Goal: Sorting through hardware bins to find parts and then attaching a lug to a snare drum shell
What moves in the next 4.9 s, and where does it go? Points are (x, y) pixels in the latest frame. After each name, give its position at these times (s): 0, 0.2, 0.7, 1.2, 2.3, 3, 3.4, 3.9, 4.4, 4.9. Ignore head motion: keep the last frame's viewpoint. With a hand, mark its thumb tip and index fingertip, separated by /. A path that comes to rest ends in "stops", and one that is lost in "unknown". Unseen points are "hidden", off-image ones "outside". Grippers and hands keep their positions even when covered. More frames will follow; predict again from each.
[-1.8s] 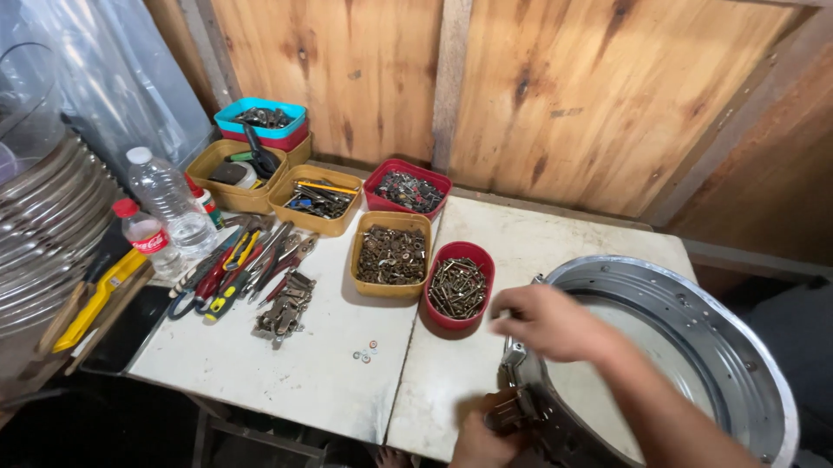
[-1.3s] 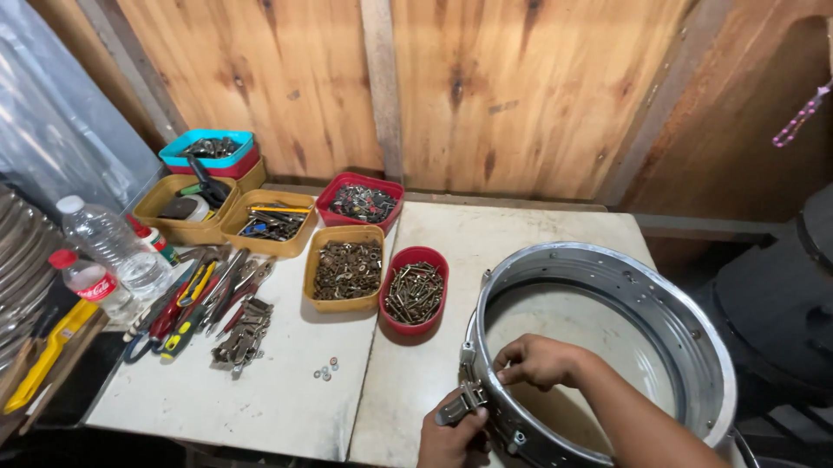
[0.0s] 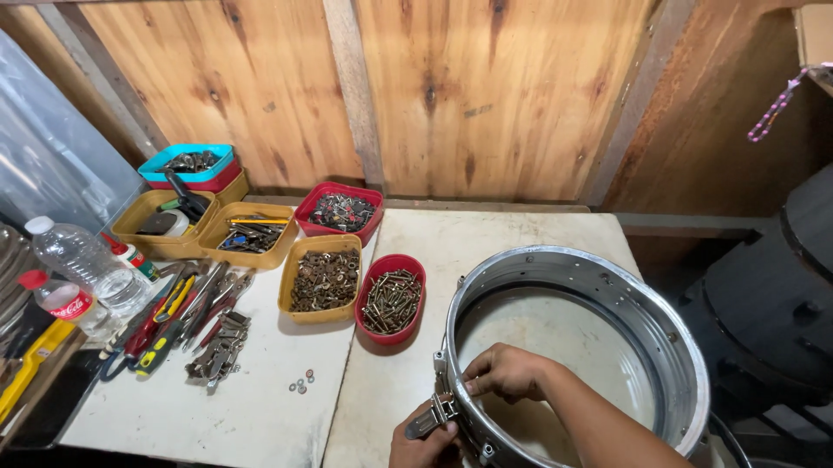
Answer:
left hand: (456, 421)/(454, 396) (455, 421)/(455, 396) (455, 421)/(456, 400) (453, 423)/(455, 400) (454, 423)/(456, 403) (456, 426)/(455, 402) (456, 424)/(452, 397) (457, 429)/(454, 396) (455, 419)/(452, 393) (445, 440)/(452, 395)

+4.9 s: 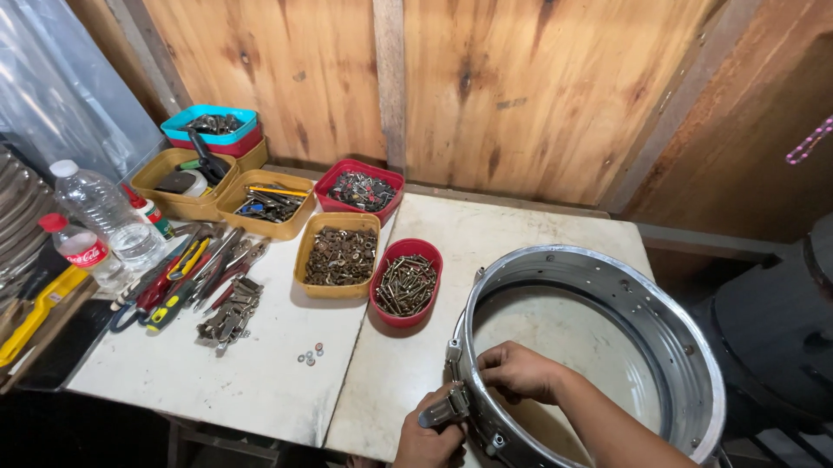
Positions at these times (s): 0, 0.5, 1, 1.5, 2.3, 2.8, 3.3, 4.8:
chrome snare drum shell: (590, 359) (590, 359) (591, 358) (594, 359) (581, 373) (578, 378) stops
metal latch-style lug: (445, 407) (447, 408) (446, 407) (452, 407) (460, 413) (460, 420) stops
left hand: (455, 426)/(464, 382) (465, 423)/(462, 383) (461, 418)/(467, 384) (459, 425)/(466, 385) (451, 433)/(468, 389) (449, 442)/(469, 394) (455, 443)/(471, 400) (456, 448)/(471, 403)
right hand: (475, 380)/(474, 385) (475, 380)/(478, 386) (474, 380)/(478, 386) (479, 381)/(483, 387) (499, 392)/(488, 396) (503, 386)/(498, 393) (500, 392)/(495, 396) (494, 393)/(488, 398)

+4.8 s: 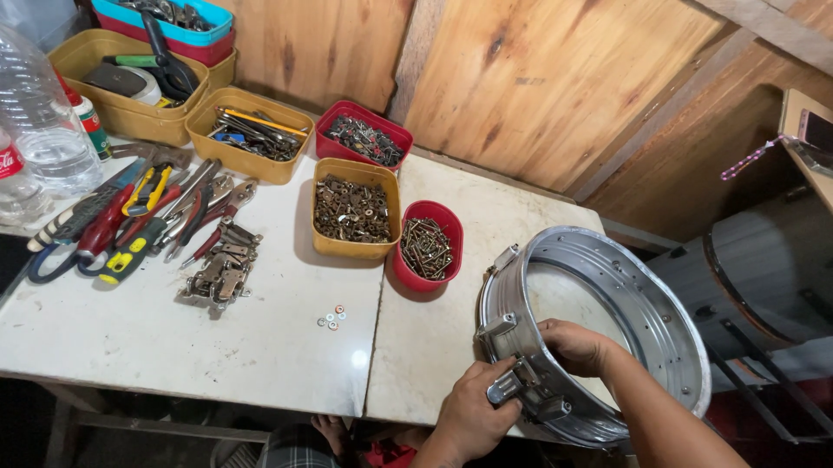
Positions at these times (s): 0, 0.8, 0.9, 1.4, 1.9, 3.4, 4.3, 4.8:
chrome snare drum shell: (597, 338) (596, 337) (597, 337) (598, 337) (600, 339) (606, 321) stops
metal latch-style lug: (513, 381) (512, 380) (512, 379) (512, 381) (506, 381) (522, 398) (516, 399) (511, 402)
left hand: (514, 401)/(514, 360) (517, 397)/(513, 360) (516, 397)/(514, 359) (508, 401)/(515, 359) (515, 395)/(514, 363) (529, 427)/(525, 363) (531, 416)/(519, 377) (523, 425)/(513, 386)
right hand: (523, 351)/(516, 356) (522, 351)/(514, 356) (521, 349)/(512, 355) (524, 349)/(521, 357) (524, 349)/(526, 355) (561, 346)/(536, 358) (536, 357)/(537, 361) (539, 357)/(538, 361)

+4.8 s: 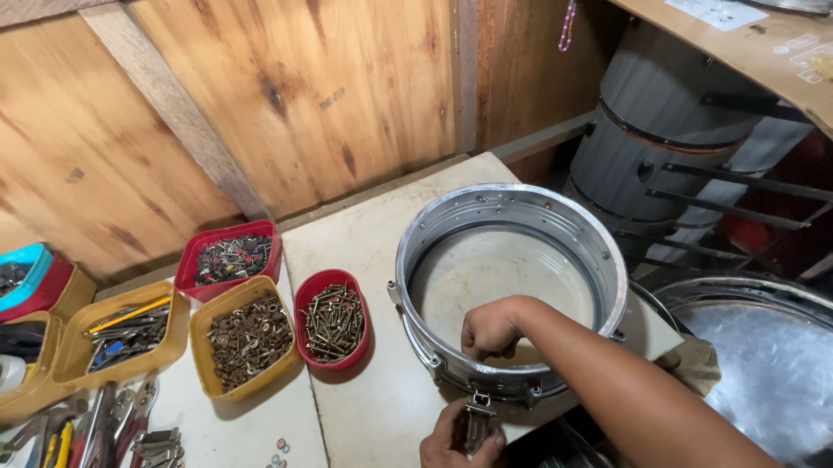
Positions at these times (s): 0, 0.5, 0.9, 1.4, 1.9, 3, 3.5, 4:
metal latch-style lug: (478, 420) (479, 417) (479, 414) (481, 414) (478, 413) (482, 383) (488, 371) (486, 370)
left hand: (498, 438)/(475, 401) (501, 437)/(472, 389) (497, 431)/(471, 384) (498, 435)/(470, 384) (496, 431)/(469, 387) (497, 402)/(478, 356) (502, 391)/(477, 345) (499, 391)/(479, 343)
right hand: (479, 360)/(479, 365) (474, 357)/(476, 363) (471, 352)/(476, 355) (479, 355)/(475, 366) (473, 366)/(475, 369) (483, 340)/(472, 348) (485, 327)/(475, 337) (485, 327)/(474, 337)

